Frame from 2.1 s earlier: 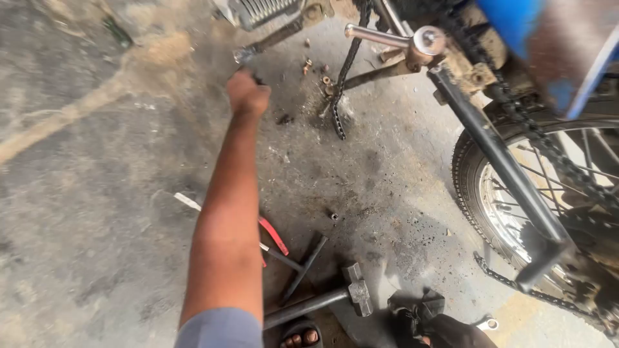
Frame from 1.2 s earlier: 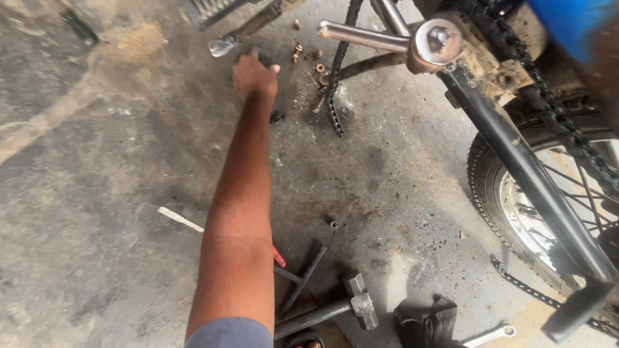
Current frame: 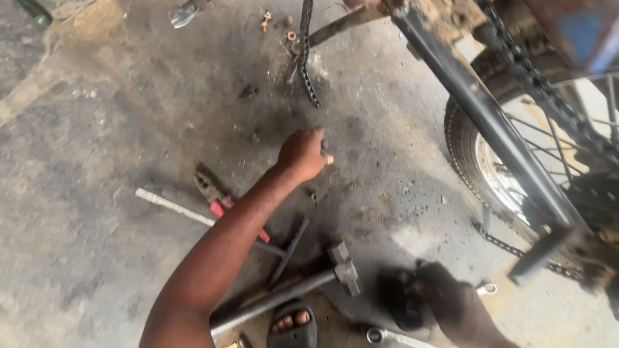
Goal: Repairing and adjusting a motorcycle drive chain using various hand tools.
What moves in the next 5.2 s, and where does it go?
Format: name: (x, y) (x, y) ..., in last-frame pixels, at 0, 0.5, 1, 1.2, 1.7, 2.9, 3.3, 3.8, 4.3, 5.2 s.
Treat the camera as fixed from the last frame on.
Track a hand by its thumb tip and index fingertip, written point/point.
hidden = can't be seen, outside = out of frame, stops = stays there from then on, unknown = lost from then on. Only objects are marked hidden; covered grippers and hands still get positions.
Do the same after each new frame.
dark greasy rag: (404, 295) (370, 237) (384, 251) (386, 264) (385, 226) (386, 233) (386, 235) (397, 231) (381, 208) (384, 207)
motorcycle drive chain: (517, 253) (517, 253) (517, 253) (517, 253) (517, 244) (528, 263) (515, 255) (516, 263) (517, 265) (520, 266)
small chain master link: (324, 147) (318, 117) (335, 144) stops
left hand: (327, 157)/(320, 144) (314, 127)/(315, 116) (402, 196)/(400, 189) (420, 253)/(418, 235) (379, 207)/(377, 198) (414, 235)/(412, 221) (416, 231)/(411, 216) (426, 227)/(414, 222) (375, 169)/(379, 181) (416, 231)/(408, 219)
right hand: (418, 291)/(416, 278) (394, 294)/(393, 277) (405, 264)/(411, 262) (437, 249)/(432, 245) (453, 217)/(453, 219) (429, 234)/(428, 230) (429, 227)/(427, 219) (432, 226)/(434, 218) (428, 231)/(431, 224) (425, 237)/(428, 227)

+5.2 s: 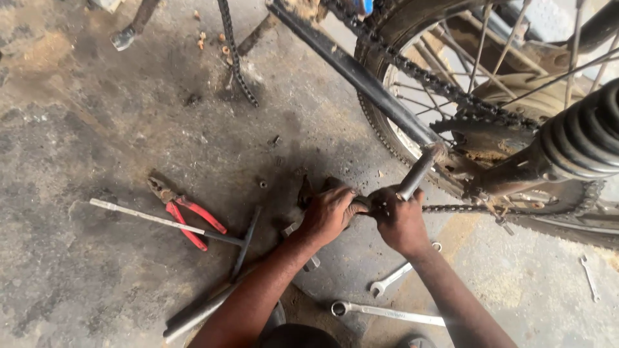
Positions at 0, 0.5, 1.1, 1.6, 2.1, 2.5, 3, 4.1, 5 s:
dark greasy rag: (334, 191) (335, 194) (337, 201) (346, 249) (346, 249) (346, 249) (346, 249) (323, 246) (342, 222)
motorcycle drive chain: (440, 209) (438, 205) (439, 210) (439, 208) (408, 204) (426, 216) (432, 215) (458, 216) (458, 216)
small chain master link: (276, 140) (276, 140) (276, 140) (276, 140) (276, 140) (276, 140) (282, 150) (298, 201) (319, 201)
left hand: (361, 205)/(354, 197) (360, 211)/(354, 203) (321, 196)/(324, 189) (350, 203)/(350, 189) (358, 200)/(352, 190) (337, 182)/(333, 178) (286, 153)/(278, 146) (295, 202)/(293, 190) (309, 203)/(310, 191)
right hand: (371, 209)/(371, 200) (372, 208)/(370, 197) (370, 206)/(373, 197) (367, 206)/(372, 195) (361, 222)/(367, 219) (383, 203)/(376, 207) (384, 208)/(380, 207) (346, 209)/(331, 212) (354, 219)/(344, 202)

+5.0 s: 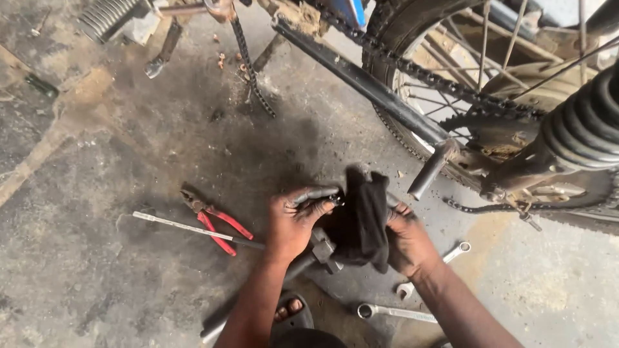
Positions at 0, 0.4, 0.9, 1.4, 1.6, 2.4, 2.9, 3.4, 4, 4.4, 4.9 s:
dark greasy rag: (366, 220) (355, 205) (360, 210) (356, 207) (347, 211) (348, 189) (347, 184) (333, 202) (312, 192) (312, 196) (312, 198)
small chain master link: (338, 200) (348, 209) (357, 211) (352, 210) (349, 209) (327, 199) (313, 193) (309, 200) (309, 206) (309, 209) (309, 214)
left hand: (332, 204)/(332, 192) (344, 213)/(344, 199) (356, 218)/(356, 204) (349, 216)/(349, 204) (342, 212)/(343, 203) (336, 205)/(334, 194) (309, 197)/(309, 184) (303, 202)/(304, 188) (298, 207)/(294, 194) (299, 214)/(295, 201) (305, 218)/(302, 208)
right hand: (377, 217)/(367, 201) (355, 227)/(350, 211) (364, 218)/(355, 212) (360, 212)/(354, 212) (353, 214)/(349, 210) (337, 216)/(338, 200) (362, 193)/(347, 183) (346, 199)/(340, 186) (309, 227)/(303, 204) (304, 227)/(306, 213) (314, 232)/(316, 222)

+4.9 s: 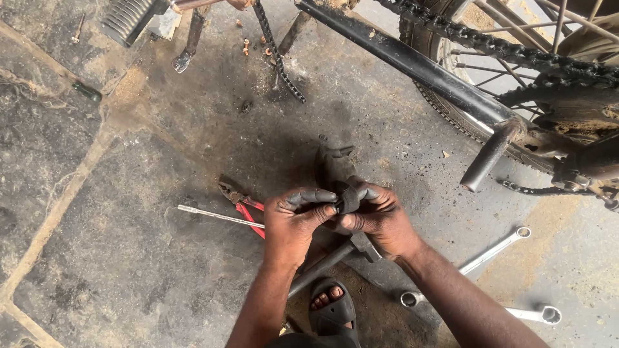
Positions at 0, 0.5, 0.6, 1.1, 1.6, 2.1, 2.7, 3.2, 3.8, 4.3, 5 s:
dark greasy rag: (341, 184) (372, 181) (374, 185) (364, 177) (351, 187) (367, 184) (347, 201) (349, 197) (352, 196) (347, 190) (353, 191)
small chain master link: (338, 205) (330, 191) (334, 193) (339, 198) (338, 197) (337, 196) (336, 195) (346, 201) (323, 185) (338, 188) (345, 199)
left hand: (334, 206)/(330, 195) (325, 202)/(318, 190) (326, 201)/(319, 189) (332, 201)/(326, 189) (341, 209)/(337, 197) (327, 206)/(322, 195) (331, 203)/(325, 194) (343, 205)/(337, 208) (320, 194)/(308, 199) (327, 193)/(320, 194) (337, 203)/(328, 204)
right hand: (345, 221)/(346, 211) (393, 174)/(383, 168) (387, 184)/(382, 177) (344, 207)/(343, 189) (349, 210)/(347, 191) (376, 187)/(366, 177) (345, 216)/(342, 201) (353, 207)/(345, 203) (367, 187)/(364, 175) (348, 199)/(345, 193) (357, 195)/(359, 201)

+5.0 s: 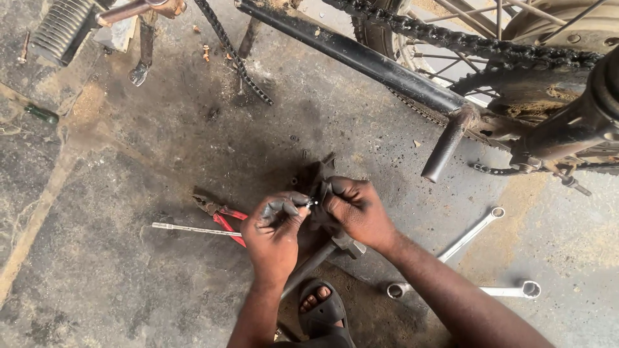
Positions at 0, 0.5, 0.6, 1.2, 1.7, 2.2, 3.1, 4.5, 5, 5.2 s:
dark greasy rag: (321, 193) (332, 194) (319, 206) (331, 201) (319, 192) (332, 196) (314, 179) stops
motorcycle drive chain: (507, 172) (507, 172) (507, 172) (507, 172) (507, 172) (507, 172) (516, 180) (469, 167) (467, 163) (465, 169)
small chain master link: (311, 203) (306, 195) (306, 196) (311, 209) (304, 206) (316, 199) (335, 197) (387, 167) (385, 164) (382, 164)
left hand: (304, 208)/(295, 210) (300, 203)/(292, 199) (302, 204)/(293, 200) (308, 208)/(305, 197) (302, 208)/(297, 199) (311, 205)/(306, 193) (327, 192)/(325, 185) (382, 162)/(382, 156) stops
right hand: (324, 198)/(327, 204) (340, 194)/(329, 176) (326, 210)/(316, 192) (320, 218)/(320, 204) (316, 216)/(315, 201) (327, 198)/(323, 203) (455, 178)/(462, 172) (392, 174)/(399, 154) (396, 173)/(392, 151) (387, 194)/(393, 185)

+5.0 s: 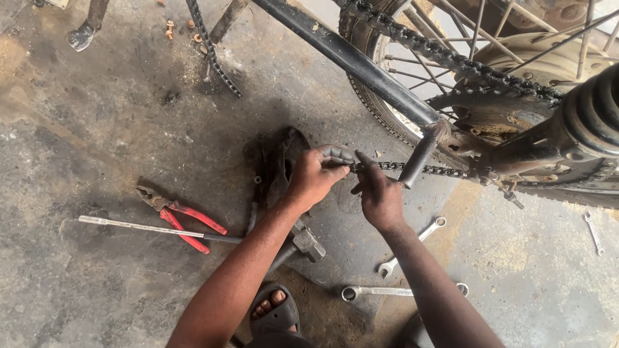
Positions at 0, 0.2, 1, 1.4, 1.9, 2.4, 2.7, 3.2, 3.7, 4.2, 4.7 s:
motorcycle drive chain: (428, 169) (428, 175) (429, 176) (427, 175) (432, 172) (421, 160) (411, 154) (419, 151) (438, 154) (427, 157) (420, 163)
small chain master link: (353, 167) (351, 167) (356, 168) (364, 161) hidden hidden hidden hidden hidden hidden hidden
left hand: (347, 169)/(350, 159) (346, 167)/(348, 158) (350, 167)/(350, 160) (264, 118)/(255, 115) (243, 87)/(231, 99) (267, 75)/(252, 78) (303, 91)/(292, 91) (323, 96)/(321, 92) (341, 91)/(336, 84) (337, 93)/(335, 89) (316, 103)/(312, 98)
right hand: (361, 176)/(359, 156) (352, 196)/(358, 188) (360, 169)/(357, 172) (376, 160)/(369, 159) (383, 161)/(377, 161) (360, 146)/(355, 147) (359, 127)/(356, 124) (371, 116)/(362, 110) (370, 107)/(367, 107) (375, 105)/(369, 110) (351, 128)/(348, 132)

